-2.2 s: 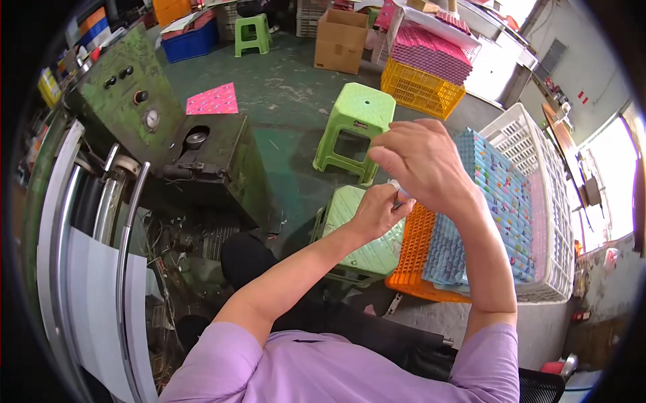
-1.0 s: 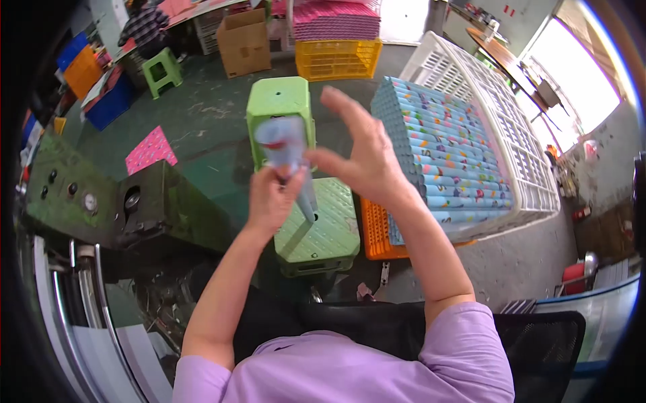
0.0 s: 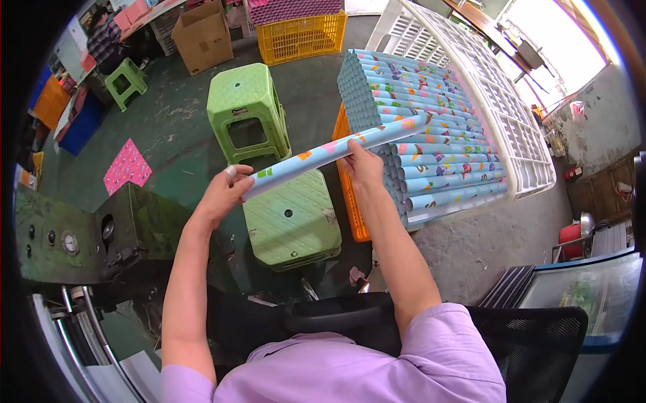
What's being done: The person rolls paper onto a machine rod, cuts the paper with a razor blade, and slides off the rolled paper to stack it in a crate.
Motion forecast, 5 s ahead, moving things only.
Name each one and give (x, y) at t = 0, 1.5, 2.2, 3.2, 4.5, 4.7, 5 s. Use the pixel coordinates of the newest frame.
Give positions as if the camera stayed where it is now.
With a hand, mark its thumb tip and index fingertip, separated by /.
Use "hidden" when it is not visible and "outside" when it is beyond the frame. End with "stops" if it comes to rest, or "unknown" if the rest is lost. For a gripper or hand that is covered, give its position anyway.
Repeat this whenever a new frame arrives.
rolled blue patterned paper tube: (336, 152) (432, 129) hidden hidden hidden hidden hidden
left hand: (252, 186)/(251, 173) (285, 182)/(271, 171) (266, 234)/(263, 225) (282, 253)/(281, 247) (392, 200)/(389, 173) (371, 168)/(354, 154) (392, 143)/(373, 135)
right hand: (351, 140)/(348, 144) (421, 140)/(417, 133) (425, 175)/(423, 174) (404, 187)/(420, 180) (436, 191)/(439, 182) (436, 192)/(439, 180) (437, 191)/(442, 177)

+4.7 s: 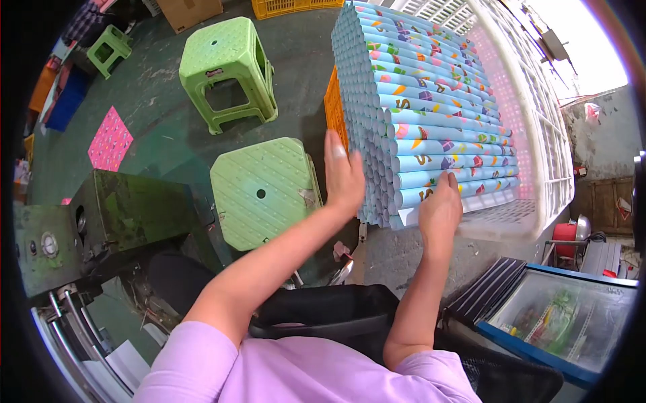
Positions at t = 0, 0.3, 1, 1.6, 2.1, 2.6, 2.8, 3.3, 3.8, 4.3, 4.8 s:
left hand: (358, 155)/(337, 132) (388, 125)/(364, 110) (386, 116)/(368, 106) (357, 145)/(338, 117) (171, 256)/(177, 247) (161, 281)/(166, 275) (160, 287)/(165, 280) unknown
right hand: (438, 194)/(444, 178) (440, 193)/(448, 174) (442, 193)/(449, 174) (439, 191)/(445, 178) (428, 198)/(427, 192) (423, 207)/(426, 193) (423, 207)/(426, 194) (427, 205)/(428, 196) (432, 187)/(449, 183) (437, 184)/(444, 183) (438, 176)/(447, 176)

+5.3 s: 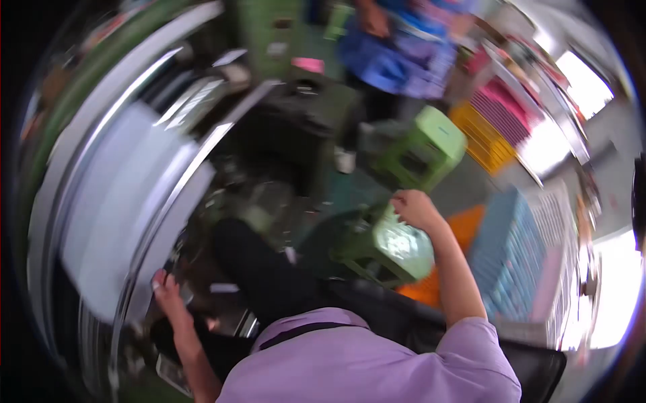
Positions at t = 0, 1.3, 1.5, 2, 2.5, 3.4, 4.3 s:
blue patterned paper sheet with white back: (131, 207) (125, 218) (125, 221) (123, 221) (119, 226) (112, 222) (83, 257)
metal winding rod: hidden (118, 311) (118, 311) (117, 306) (120, 295) (128, 275) (116, 317)
left hand: (163, 276)/(162, 272) (110, 352)/(108, 343) (137, 310)/(120, 302) (145, 277)/(124, 273) (129, 267)/(123, 275) (110, 265)/(90, 253) (172, 326)/(171, 321)
right hand: (397, 208)/(399, 206) (151, 186)/(150, 178) (152, 190)/(154, 180) (138, 241)/(136, 231) (132, 238)/(140, 229) (130, 234)/(115, 210) (34, 178)/(42, 180)

